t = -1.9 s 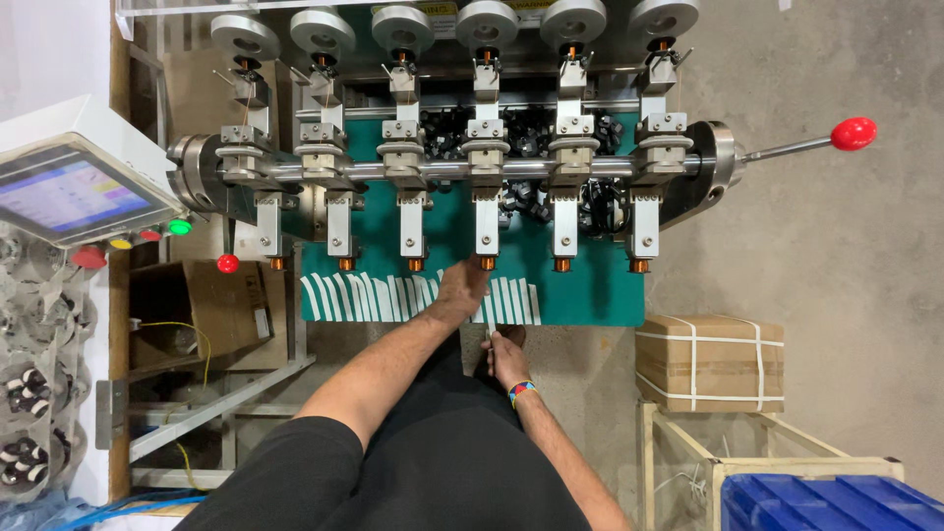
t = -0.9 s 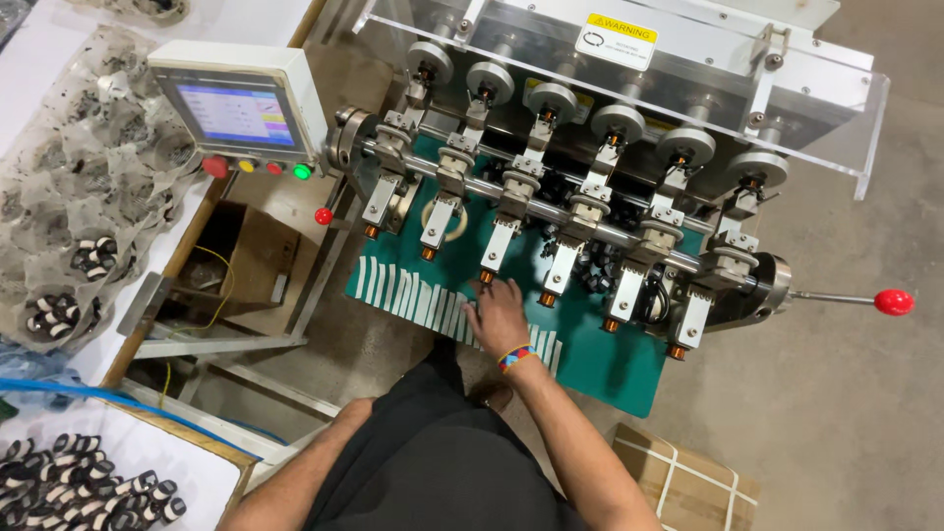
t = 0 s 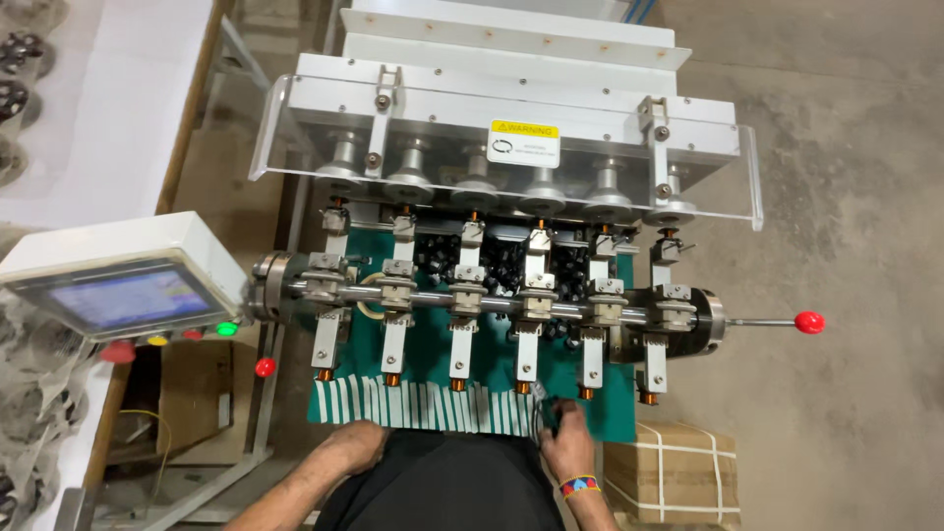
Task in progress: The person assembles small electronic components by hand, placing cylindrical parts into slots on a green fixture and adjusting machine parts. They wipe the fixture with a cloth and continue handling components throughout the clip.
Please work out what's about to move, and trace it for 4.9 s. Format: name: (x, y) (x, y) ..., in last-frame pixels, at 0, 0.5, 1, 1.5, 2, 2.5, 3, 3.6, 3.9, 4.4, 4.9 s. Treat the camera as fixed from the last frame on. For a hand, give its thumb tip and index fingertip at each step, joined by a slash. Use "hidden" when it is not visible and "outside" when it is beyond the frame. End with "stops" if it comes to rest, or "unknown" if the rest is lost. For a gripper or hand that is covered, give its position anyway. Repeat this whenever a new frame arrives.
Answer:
black-handled scissors: (546, 412) (803, 348) (781, 299) (819, 299) (718, 293) (690, 303) (601, 296) (622, 349) (620, 346) (522, 285) (499, 294)
left hand: (379, 462)/(378, 458) (597, 327)/(594, 325) (685, 273)/(661, 277) (658, 265)/(644, 269) (608, 254)/(584, 262) (566, 262)/(545, 264) (547, 250)/(534, 257) (571, 251)/(563, 248) (532, 260)/(526, 258) (484, 247)/(465, 252) (459, 256)/(441, 258)
right hand: (549, 424)/(560, 400) (779, 385)/(811, 338) (745, 322)/(742, 296) (776, 313)/(779, 296) (691, 321)/(695, 280) (663, 322)/(673, 278) (594, 315)/(599, 278) (621, 366)/(614, 332) (626, 362)/(619, 333) (530, 319)/(542, 265) (522, 320)/(535, 271)

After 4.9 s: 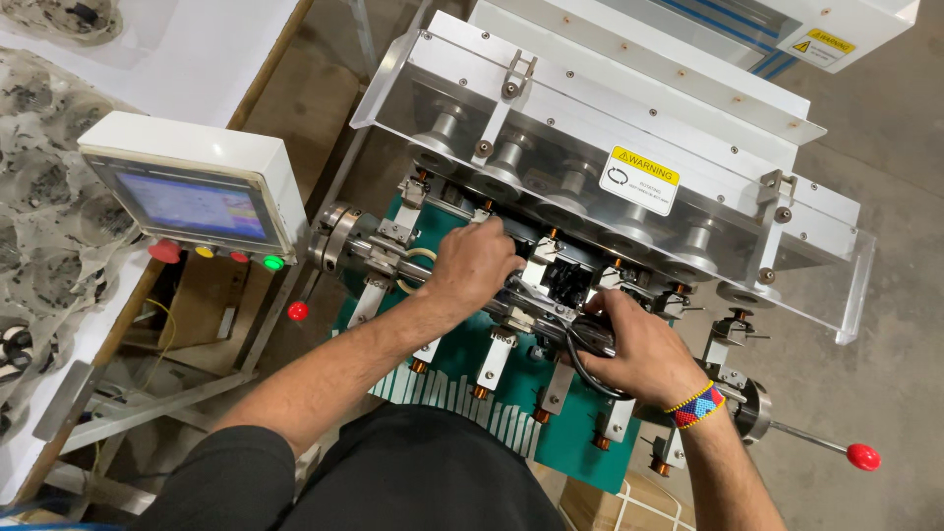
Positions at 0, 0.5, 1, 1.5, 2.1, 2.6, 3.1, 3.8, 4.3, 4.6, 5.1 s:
black-handled scissors: (572, 332) (486, 289) (427, 256) (421, 277) (591, 395) (652, 417) stops
copper coil on black bobbin: (662, 468) (662, 468) (662, 468) (662, 468) (662, 468) (662, 468) (665, 467) (668, 466) outside outside (505, 524)
left hand: (522, 266)/(502, 261) (491, 243)/(474, 242) (415, 197)/(399, 196) (412, 203)/(397, 203) (392, 230)/(385, 225) (569, 429)/(568, 407) (697, 437)/(685, 418) (593, 472)/(601, 467) (564, 519)/(584, 507) (503, 509)/(531, 498) (494, 483)/(516, 465)
right hand: (570, 355)/(597, 309) (504, 317)/(533, 274) (447, 305)/(486, 255) (467, 321)/(479, 289) (579, 394)/(599, 393) (591, 402)/(615, 384) (561, 524)/(564, 510) (649, 432)/(625, 420) (591, 459)/(573, 476) (536, 469)/(521, 502) (528, 474)/(495, 501)

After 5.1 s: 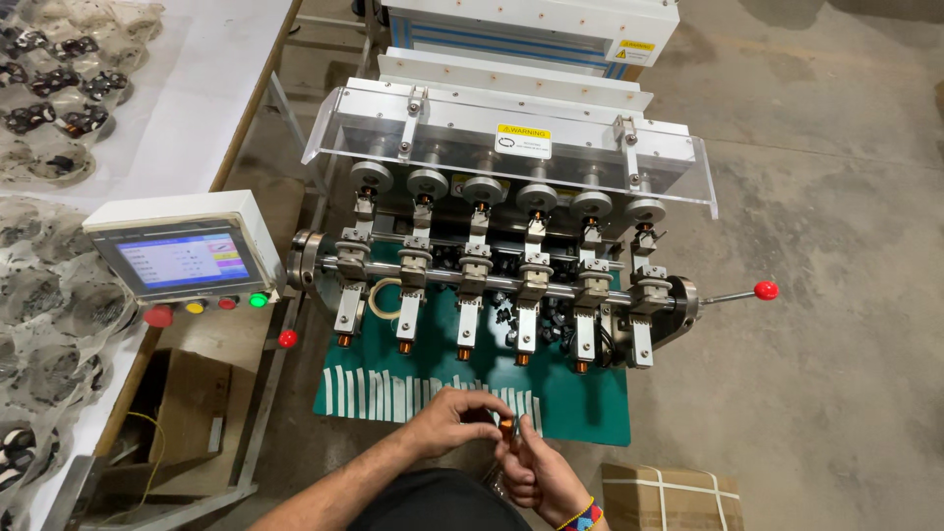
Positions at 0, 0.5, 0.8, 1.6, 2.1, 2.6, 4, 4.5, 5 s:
copper coil on black bobbin: (506, 425) (543, 438) (549, 398) (500, 434) (508, 422) (501, 415) (578, 414) (581, 403) (581, 403)
copper coil on black bobbin: (583, 366) (583, 366) (583, 366) (583, 366) (583, 366) (583, 366) (583, 366) (583, 366) (528, 424)
white tape strip: (537, 413) (537, 413) (537, 413) (537, 413) (511, 458) (509, 435) hidden hidden hidden
left hand: (497, 429)/(512, 407) (528, 446)/(540, 419) (543, 410)/(541, 391) (505, 443)/(492, 427) (507, 440)/(509, 402) (500, 430)/(504, 405) (571, 384)/(558, 358) (575, 400)/(576, 393) (534, 438)/(537, 420)
right hand: (528, 422)/(506, 455) (565, 415)/(562, 417) (551, 435)/(544, 453) (532, 400)/(529, 381) (519, 447)/(518, 431) (512, 456)/(508, 455) (564, 417)/(571, 398) (584, 422)/(583, 407) (560, 386)/(547, 405)

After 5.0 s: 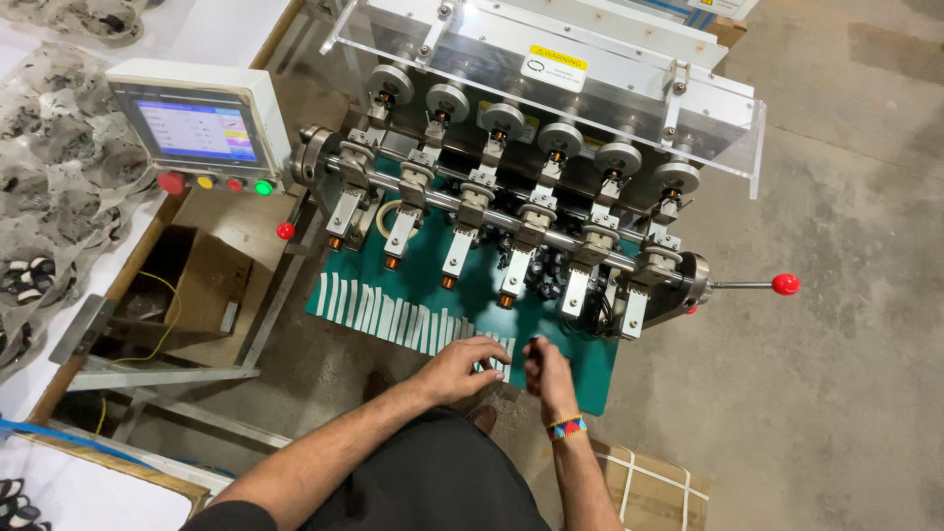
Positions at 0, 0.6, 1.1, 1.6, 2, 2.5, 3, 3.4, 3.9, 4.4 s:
copper coil on black bobbin: (494, 363) (479, 358) (503, 370) (515, 345) (474, 376) (483, 364) (479, 347) (485, 363) (492, 380) (502, 378)
white tape strip: (509, 355) (509, 355) (509, 355) (509, 355) (509, 355) (483, 392) (483, 370) (492, 368) hidden hidden
left hand: (499, 379)/(507, 364) (469, 366)/(484, 345) (488, 373)/(503, 357) (511, 357)/(506, 341) (476, 389)/(469, 361) (479, 378)/(492, 343) (473, 363)/(482, 341) (467, 357)/(481, 358) (480, 391)/(503, 344) (494, 383)/(496, 356)
right hand: (542, 339)/(525, 355) (498, 359)/(475, 387) (524, 359)/(515, 368) (494, 389)/(482, 399) (510, 343)/(514, 332) (488, 385)/(490, 368) (486, 396)/(480, 395) (498, 367)/(499, 362) (505, 383)/(507, 373) (520, 400)/(523, 384)

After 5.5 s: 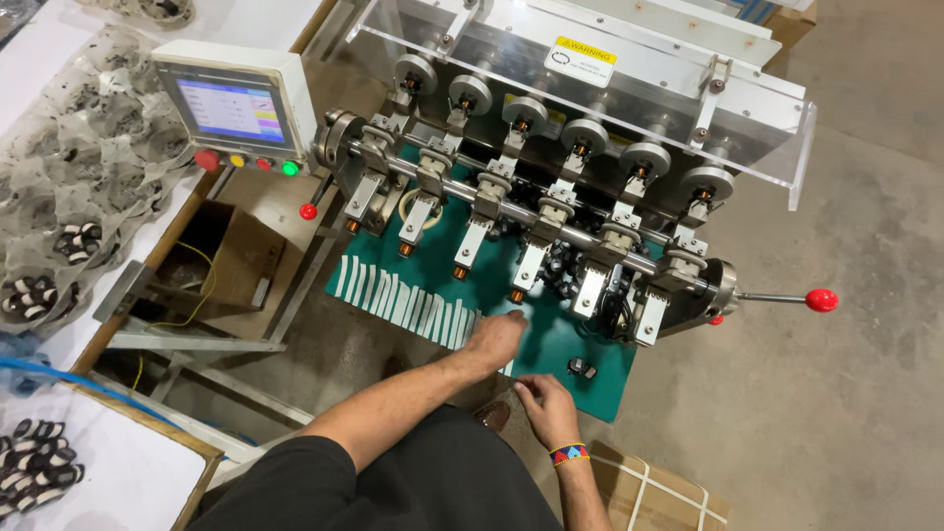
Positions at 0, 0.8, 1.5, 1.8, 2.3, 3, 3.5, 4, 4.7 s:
copper coil on black bobbin: (516, 296) (477, 358) (501, 343) (509, 342) (477, 363) (489, 345) (488, 343) (492, 352) (525, 377)
white tape strip: (509, 366) (509, 366) (509, 366) (509, 366) (509, 366) (489, 380) (491, 360) (499, 355) hidden
left hand: (517, 331)/(523, 328) (466, 367)/(485, 349) (493, 354)/(504, 335) (502, 352)/(500, 334) (477, 379)/(475, 351) (479, 359)/(498, 332) (477, 346)/(488, 344) (481, 370)/(507, 329) (498, 325)/(485, 312)
right hand: (520, 383)/(524, 375) (497, 348)/(481, 382) (520, 357)/(509, 366) (482, 378)/(472, 387) (514, 329)/(517, 324) (493, 355)/(503, 337) (497, 358)/(499, 355) (507, 356)/(509, 348) (522, 374)/(526, 368)

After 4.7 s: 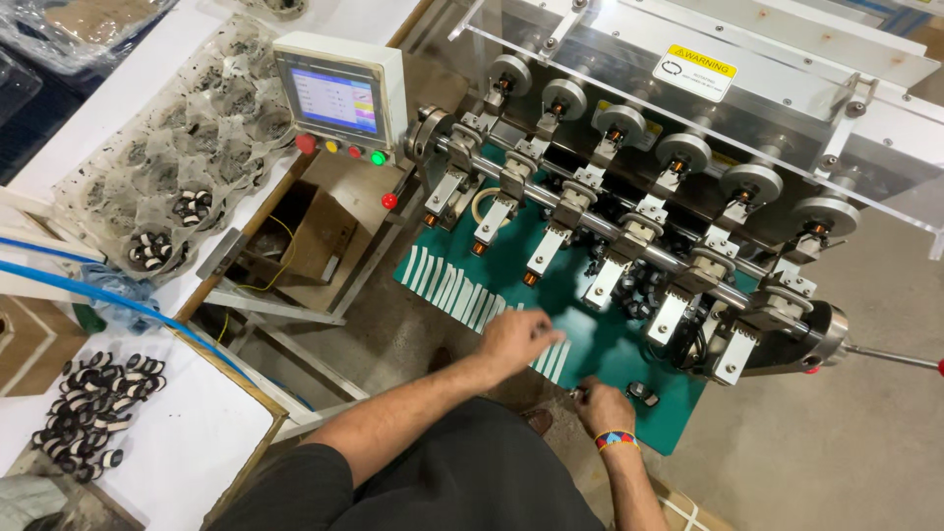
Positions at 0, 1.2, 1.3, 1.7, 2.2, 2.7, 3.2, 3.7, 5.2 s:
copper coil on black bobbin: (580, 394) (611, 383) stops
copper coil on black bobbin: (529, 277) (506, 332) (513, 342) (538, 357) (571, 342) (511, 334) (502, 319) (480, 305) (557, 396)
white tape strip: (561, 361) (561, 361) (561, 361) (561, 361) (561, 361) (561, 361) (502, 366) (491, 341) hidden
left hand: (561, 338)/(548, 321) (501, 343)/(517, 325) (508, 352)/(528, 335) (536, 363)/(551, 345) (563, 355)/(564, 334) (511, 350)/(513, 329) (502, 343)/(522, 308) (481, 330)/(496, 310) (531, 361)/(528, 337)
right hand: (577, 391)/(582, 385) (533, 334)/(516, 359) (538, 341)/(524, 371) (559, 358)/(562, 359) (543, 369)/(532, 386) (570, 343)/(573, 334) (508, 351)/(517, 339) (486, 357)/(486, 358) (558, 402)/(567, 393)

